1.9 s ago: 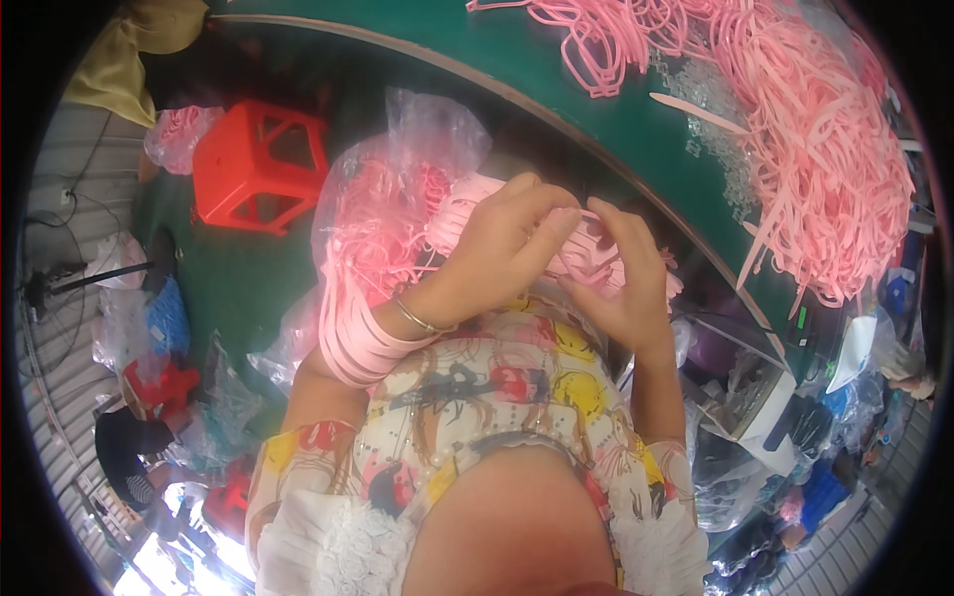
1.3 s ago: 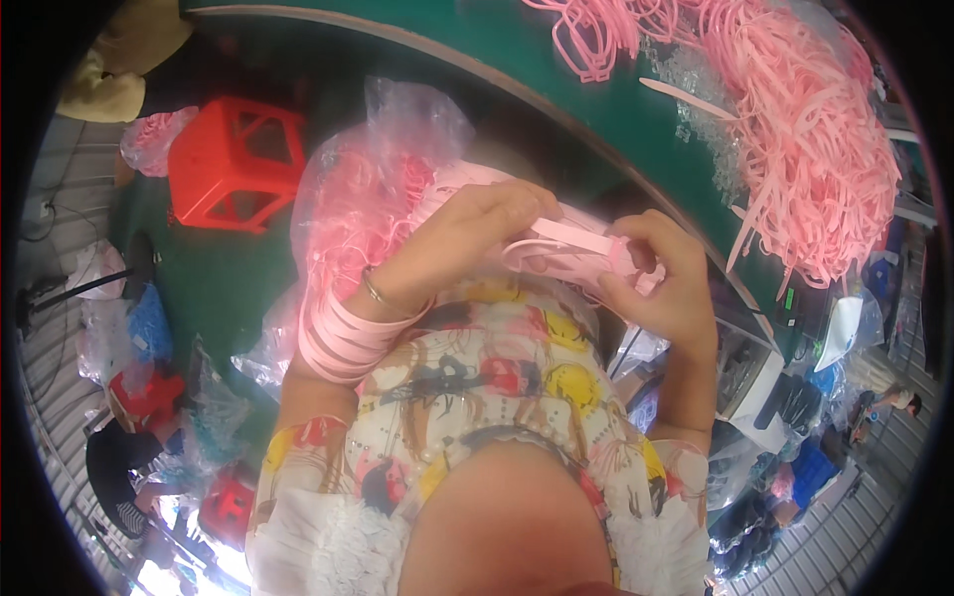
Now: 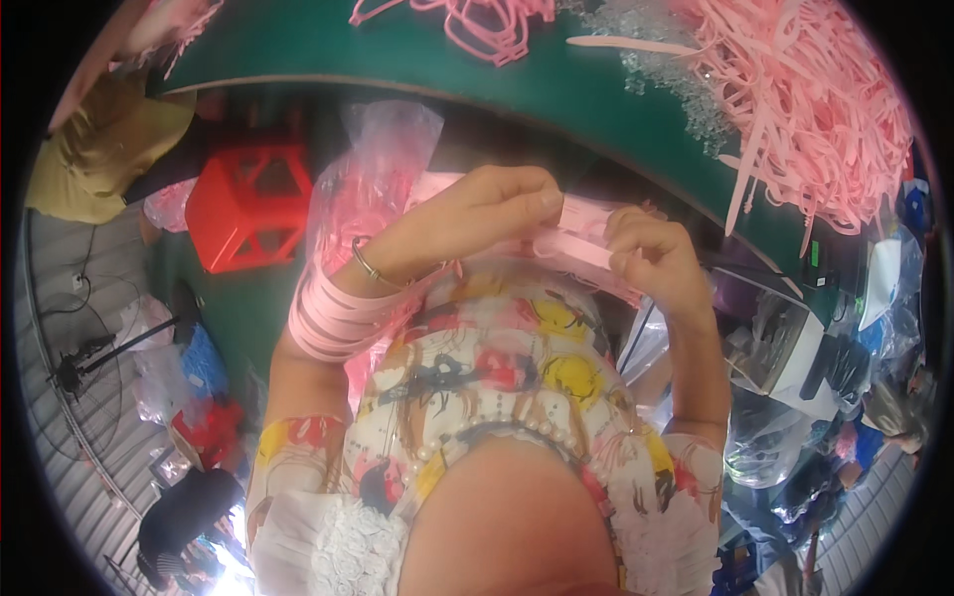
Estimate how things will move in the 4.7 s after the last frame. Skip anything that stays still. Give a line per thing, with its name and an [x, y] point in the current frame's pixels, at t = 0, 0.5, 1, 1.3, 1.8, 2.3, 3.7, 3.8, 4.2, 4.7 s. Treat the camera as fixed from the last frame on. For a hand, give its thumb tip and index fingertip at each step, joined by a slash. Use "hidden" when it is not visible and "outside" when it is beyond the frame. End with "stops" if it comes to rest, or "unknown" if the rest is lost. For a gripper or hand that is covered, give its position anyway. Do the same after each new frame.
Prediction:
light pink flat strap: [575, 249] [577, 249] [573, 249] [563, 262] [550, 274] [553, 281] [558, 269] [555, 275] [542, 293] [548, 280]
pink looped band: hidden hidden hidden hidden [619, 275] [620, 276] hidden hidden [523, 207] [519, 221]
clear plastic buckle: hidden hidden [617, 157] [581, 219] [569, 250] [571, 268] hidden hidden [548, 275] [548, 280]
left hand: [557, 202]/[548, 226] [624, 93]/[619, 75] [606, 153]/[603, 158] [576, 229]/[581, 212] [545, 253]/[563, 236] [532, 269]/[560, 256] [547, 279]/[547, 271] [543, 278]/[543, 275] [530, 287]/[540, 296] [532, 277]/[543, 286]
right hand: [611, 265]/[613, 266] [598, 259]/[601, 264] [599, 261]/[603, 260] [587, 269]/[593, 263] [579, 281]/[583, 273] [583, 276]/[586, 274] [573, 265]/[570, 268] [568, 274]/[568, 277] [553, 278]/[559, 270] [558, 283]/[559, 271]

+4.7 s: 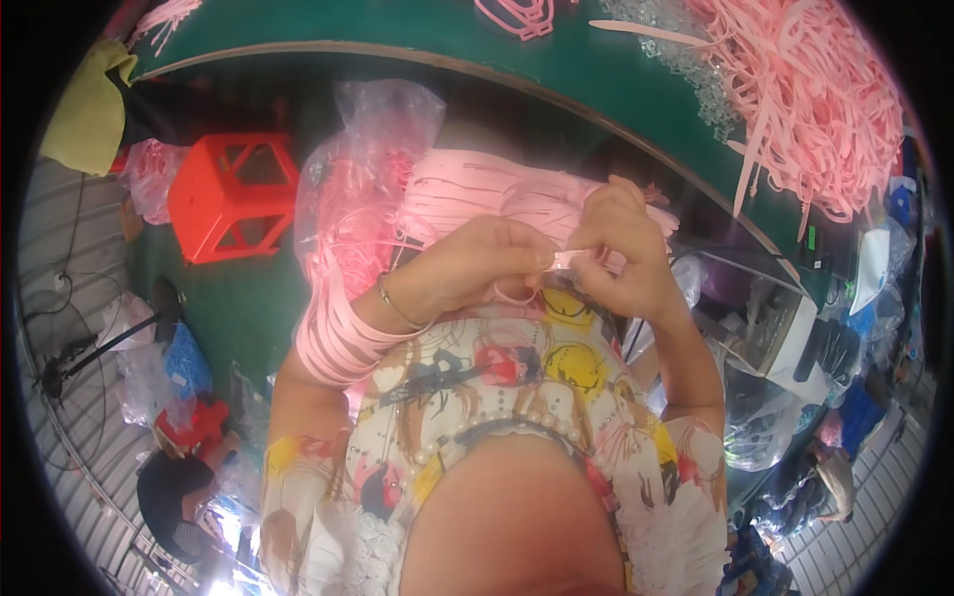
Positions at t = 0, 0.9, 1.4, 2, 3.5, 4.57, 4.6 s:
light pink flat strap: [563, 259] [553, 238] [530, 255] [437, 186] hidden hidden hidden
pink looped band: [534, 197] [550, 183] [503, 160] [441, 133] hidden hidden hidden
clear plastic buckle: [563, 259] [553, 237] [543, 255] hidden hidden hidden hidden
pink looped band: hidden hidden hidden hidden outside [412, 82] [416, 107]
left hand: [547, 256]/[557, 265] [547, 237]/[542, 259] [535, 264]/[540, 254] [423, 174]/[445, 142] [464, 35]/outside [548, 103]/[566, 61] [562, 127]/[583, 88]
right hand: [574, 262]/[576, 249] [563, 251]/[564, 236] [557, 263]/[552, 242] [505, 226]/[488, 177] outside [567, 141]/[558, 123] [563, 176]/[550, 158]

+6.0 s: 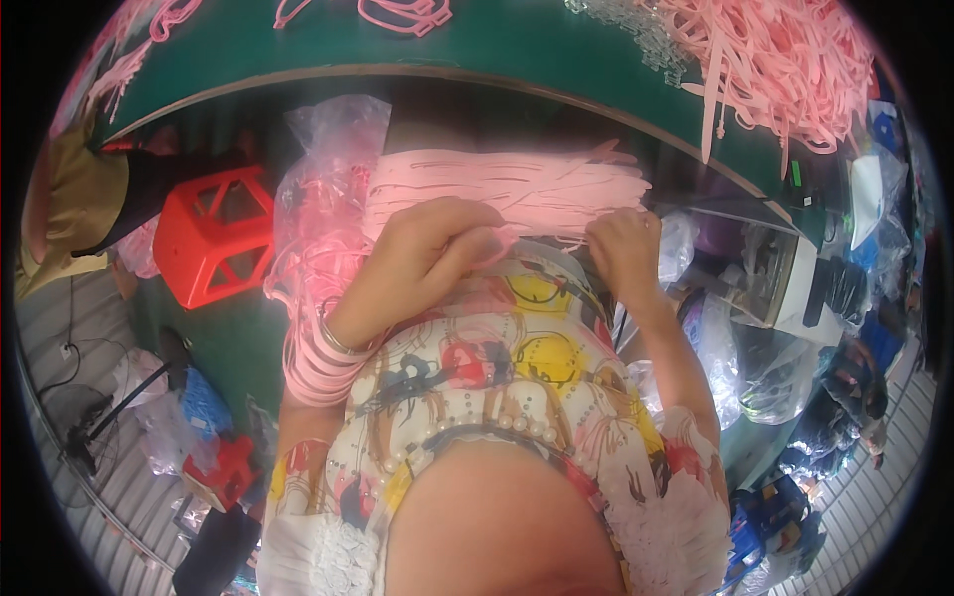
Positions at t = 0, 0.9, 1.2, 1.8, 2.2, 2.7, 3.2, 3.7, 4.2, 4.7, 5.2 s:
pink looped band: [499, 244] [483, 243] [449, 248] [448, 256] [464, 256] [468, 263] [468, 234] [403, 272] [407, 288] [476, 229] [477, 233]
light pink flat strap: [566, 238] [535, 243] [494, 217] [484, 227] [487, 228] [480, 237] [474, 226] [449, 219] [463, 233] [494, 259] [497, 262]
left hand: [489, 238]/[495, 229] [476, 222]/[491, 222] [430, 224]/[450, 221] [430, 231]/[449, 238] [448, 233]/[462, 242] [456, 234]/[472, 239] [453, 218]/[462, 214] [414, 233]/[421, 246] [422, 257]/[423, 264] [463, 277]/[468, 278] [467, 278]/[468, 280]
right hand: [594, 239]/[592, 231] [568, 228]/[552, 229] [503, 209]/[495, 224] [497, 215]/[496, 236] [502, 217]/[496, 233] [491, 226]/[484, 238] [477, 231]/[482, 215] [474, 207]/[479, 210] [495, 198]/[473, 202] [570, 50]/[571, 37] [572, 32]/[572, 18]

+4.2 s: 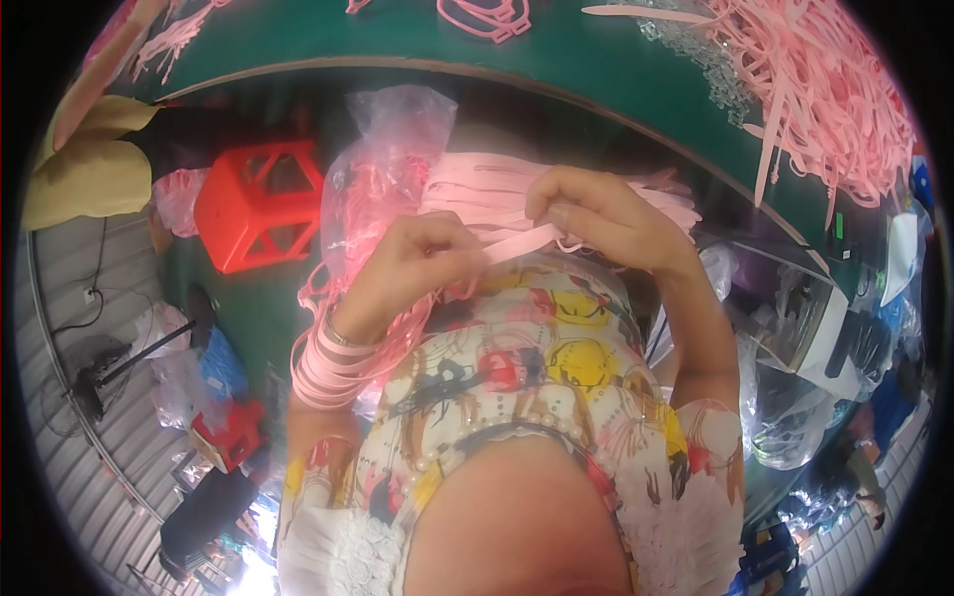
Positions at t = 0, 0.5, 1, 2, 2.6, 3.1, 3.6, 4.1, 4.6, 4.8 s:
pink looped band: [459, 289] [534, 242] [535, 246] [538, 253] [542, 255] [539, 252] [513, 275] [487, 298] hidden hidden
light pink flat strap: [522, 244] [548, 273] [550, 277] [557, 284] [560, 281] [558, 276] [532, 258] [512, 255] [514, 254] [502, 248]
clear plastic buckle: hidden hidden hidden hidden hidden [665, 102] [526, 236] [519, 254] [518, 244] [517, 243]
left hand: [478, 261]/[478, 268] [516, 287]/[519, 288] [519, 288]/[520, 290] [526, 295]/[530, 293] [528, 291]/[532, 292] [526, 285]/[527, 291] [515, 261]/[515, 269] [495, 276]/[499, 287] [507, 249]/[517, 231] [499, 261]/[515, 232]
right hand: [558, 215]/[536, 216] [645, 78]/[646, 66] [645, 58]/[646, 45] [648, 72]/[642, 53] [633, 124]/[646, 113] [663, 109]/[673, 104] [536, 237]/[535, 224] [538, 265]/[533, 255] [528, 242]/[520, 239] [529, 241]/[525, 240]

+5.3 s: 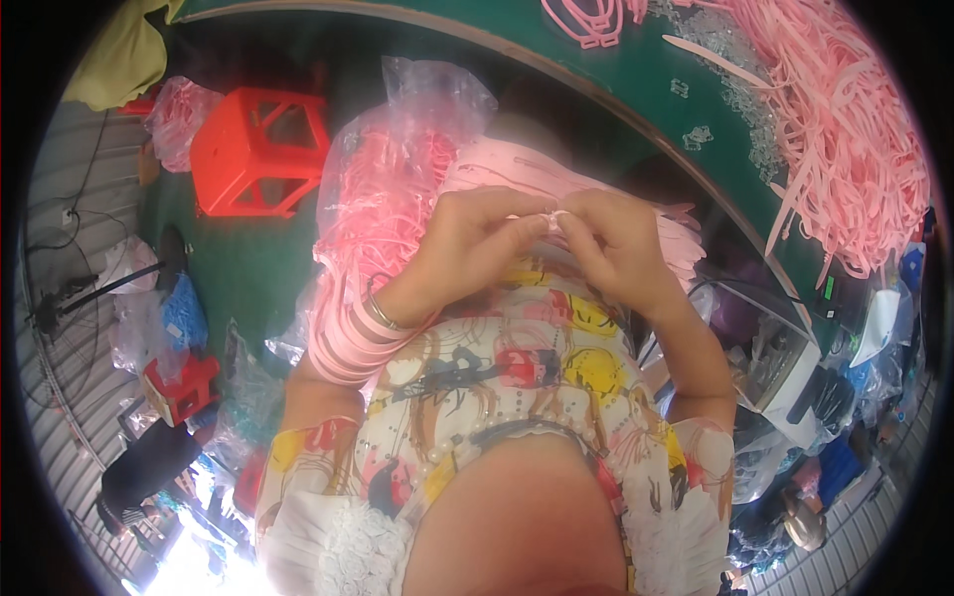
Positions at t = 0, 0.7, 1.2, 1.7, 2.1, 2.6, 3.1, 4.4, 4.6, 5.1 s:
pink looped band: hidden hidden hidden [516, 272] [509, 256] [528, 194] [724, 106] [619, 198] [617, 199] [603, 208]
light pink flat strap: [549, 222] [551, 214] [540, 223] [552, 237] [527, 218] [515, 227] [572, 217] [563, 160] [575, 180] [574, 189]
clear plastic buckle: [553, 222] hidden hidden hidden [530, 220] hidden hidden hidden hidden hidden
left hand: [539, 225]/[550, 211] [543, 223]/[546, 225] [520, 226]/[522, 215] [530, 247]/[532, 254] [520, 211]/[521, 234] [459, 193]/[474, 205] [452, 165]/[468, 145] [533, 148]/[567, 169] [549, 162]/[579, 186] [583, 195]/[581, 192]
right hand: [564, 222]/[563, 218] [559, 219]/[564, 212] [557, 224]/[555, 245] [557, 235]/[558, 253] [539, 222]/[540, 210] [583, 195]/[565, 192] [823, 255]/[798, 262] [602, 266]/[642, 173] [603, 270]/[642, 169] [587, 260]/[619, 173]

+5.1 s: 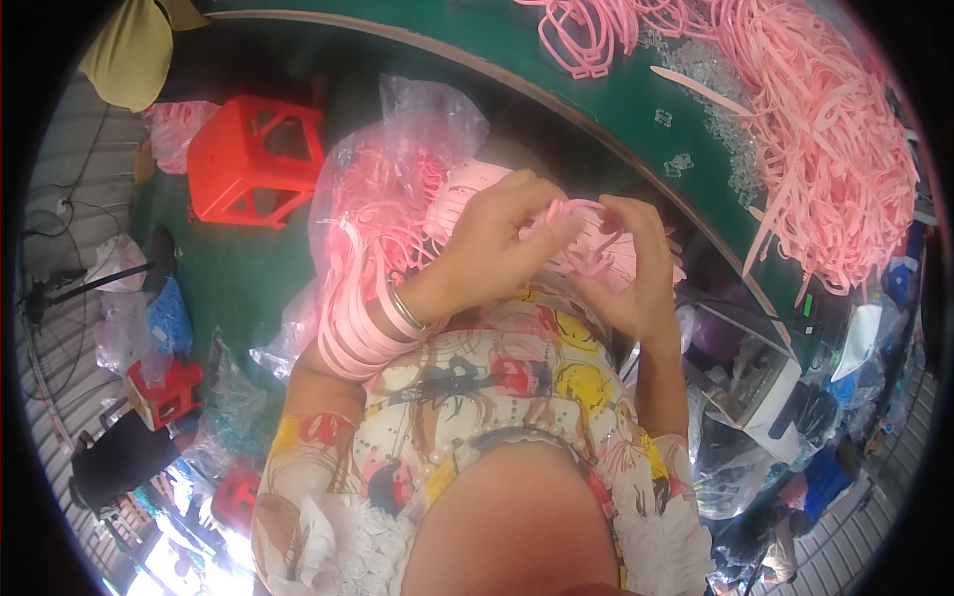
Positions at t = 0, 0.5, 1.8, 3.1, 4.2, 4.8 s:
pink looped band: [587, 231] [602, 256] hidden [649, 308] hidden [566, 247]
light pink flat strap: [560, 213] [565, 225] [605, 275] [580, 296] [588, 308] [581, 296]
clear plastic buckle: [663, 118] [663, 118] [663, 118] [611, 282] [592, 304] hidden
left hand: [569, 218]/[567, 216] [535, 203]/[554, 204] [613, 210]/[600, 210] [592, 279]/[602, 269] [578, 309]/[575, 313] [566, 287]/[568, 298]
right hand: [571, 280]/[603, 199] [585, 271]/[590, 217] [632, 292]/[629, 293] [614, 299]/[617, 296] [598, 303]/[597, 304] [567, 309]/[577, 277]

